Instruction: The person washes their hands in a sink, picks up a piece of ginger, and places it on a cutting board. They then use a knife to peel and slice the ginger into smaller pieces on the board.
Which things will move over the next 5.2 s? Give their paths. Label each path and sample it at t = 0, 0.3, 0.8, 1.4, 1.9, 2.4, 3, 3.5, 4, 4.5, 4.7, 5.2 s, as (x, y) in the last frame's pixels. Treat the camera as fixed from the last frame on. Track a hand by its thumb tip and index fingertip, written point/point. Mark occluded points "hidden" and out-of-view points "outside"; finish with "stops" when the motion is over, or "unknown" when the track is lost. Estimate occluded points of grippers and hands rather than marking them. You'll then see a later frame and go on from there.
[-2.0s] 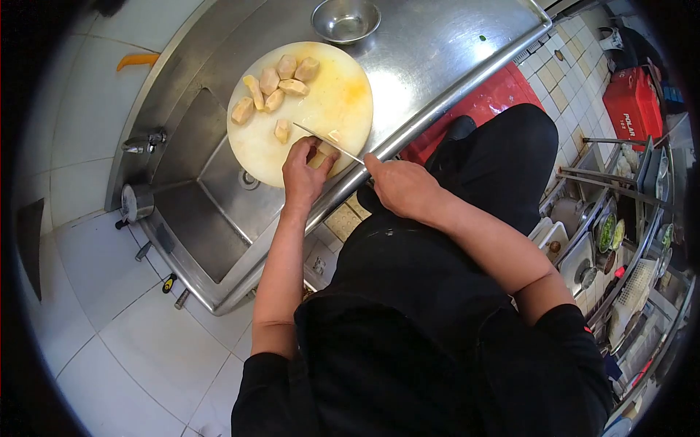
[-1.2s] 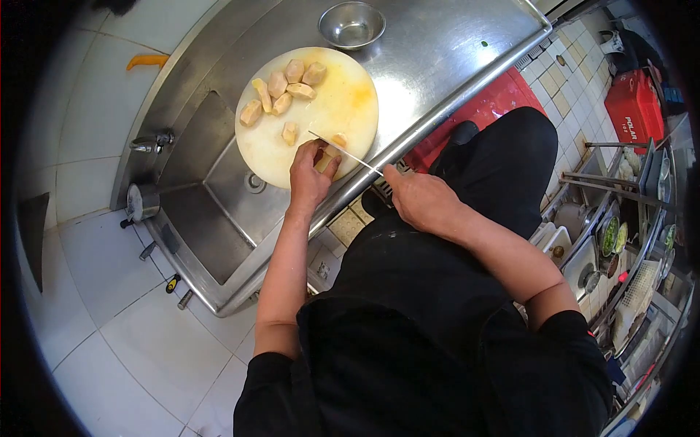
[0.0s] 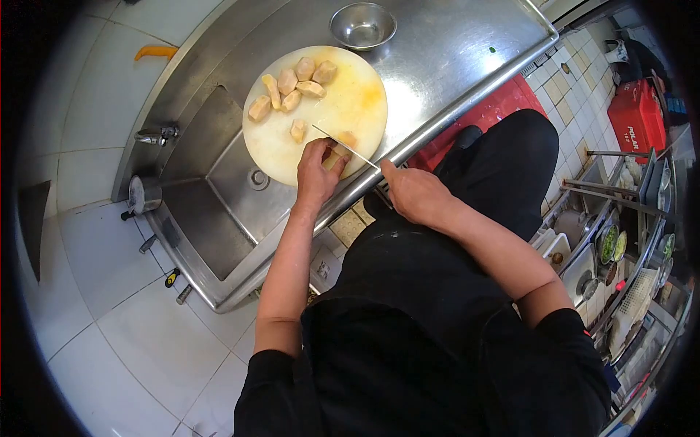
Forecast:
right hand: (399, 186)/(396, 175) (392, 176)/(389, 166) (403, 190)/(400, 176) (388, 176)/(387, 165) (402, 186)/(406, 178) (404, 193)/(405, 182) (395, 184)/(394, 172) (404, 191)/(403, 181) (392, 180)/(392, 171) (399, 191)/(401, 181) (390, 184)/(389, 174) (397, 186)/(396, 177)

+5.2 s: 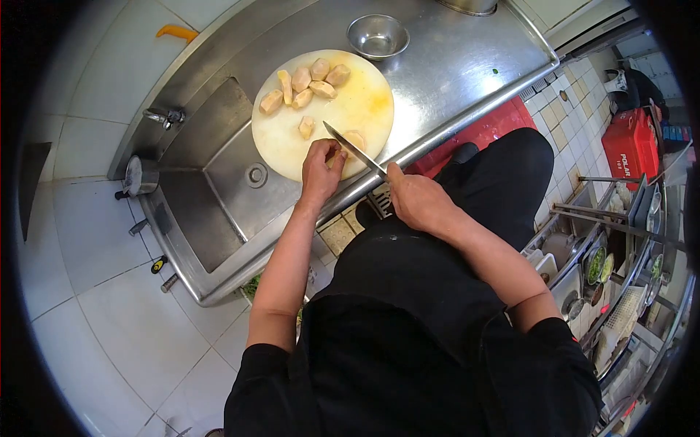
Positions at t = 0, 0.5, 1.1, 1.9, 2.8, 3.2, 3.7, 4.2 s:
right hand: (400, 188)/(399, 179) (388, 182)/(387, 175) (401, 188)/(401, 180) (388, 178)/(388, 170) (383, 179)/(384, 170) (392, 184)/(397, 175) (388, 178)/(390, 172) (385, 177)/(389, 170)

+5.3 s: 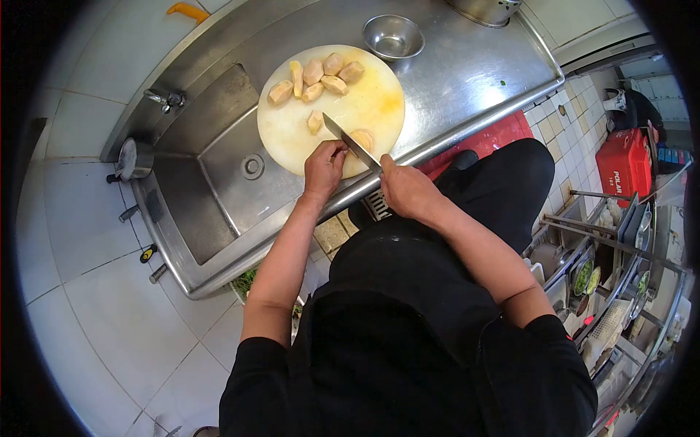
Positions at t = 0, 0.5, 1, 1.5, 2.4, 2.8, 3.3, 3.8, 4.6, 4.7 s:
steel cleaver: (352, 143) (350, 141) (354, 138) (400, 123) (402, 145) (393, 144) (393, 143) (399, 143) (403, 151) (403, 148)
peeled ginger piece: (343, 151) (344, 151) (347, 158) (361, 144) (360, 149) stops
left hand: (347, 151)/(345, 145) (347, 150)/(345, 144) (355, 157)/(350, 149) (369, 150)/(355, 126) (371, 151)/(361, 129) (369, 161)/(349, 126) (360, 160)/(360, 126) (378, 149)/(384, 142) (388, 132)/(389, 129) (389, 120)/(391, 118)
right hand: (389, 178)/(392, 172) (385, 175)/(388, 169) (382, 170)/(389, 164) (428, 161)/(432, 158) (430, 177)/(435, 174) (429, 183)/(431, 170) (423, 184)/(426, 166) (424, 180)/(427, 162) (418, 183)/(420, 168) (419, 183)/(420, 168)

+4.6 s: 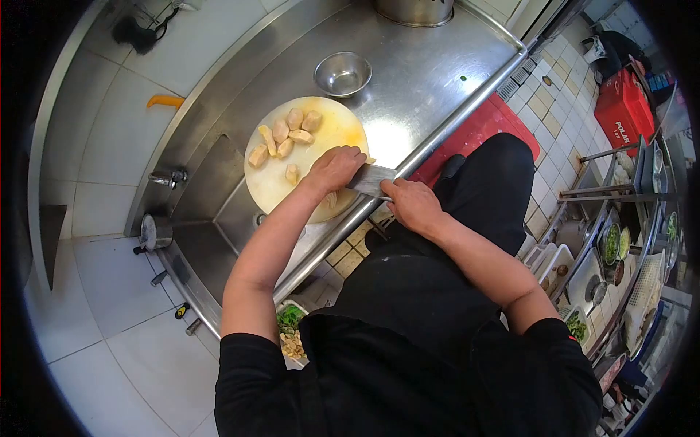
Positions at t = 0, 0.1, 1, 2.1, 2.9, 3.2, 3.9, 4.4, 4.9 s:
steel cleaver: (372, 180) (371, 178) (341, 136) (341, 136) (341, 136) (341, 136) (356, 147) (346, 172) (329, 174)
left hand: (357, 167)/(359, 163) (353, 155)/(355, 153) (327, 183)/(327, 178) (332, 208)/(318, 185) (332, 207)/(316, 187) (332, 209)/(319, 184) (339, 197)/(321, 177) (341, 195)/(322, 178) (332, 199)/(330, 191)
right hand: (392, 206)/(391, 191) (394, 206)/(391, 191) (338, 186)/(339, 173) (347, 186)/(347, 173) (336, 193)/(337, 189) (337, 192)/(342, 189) (383, 187)/(390, 170) (380, 197)/(383, 187) (363, 189)/(365, 181)

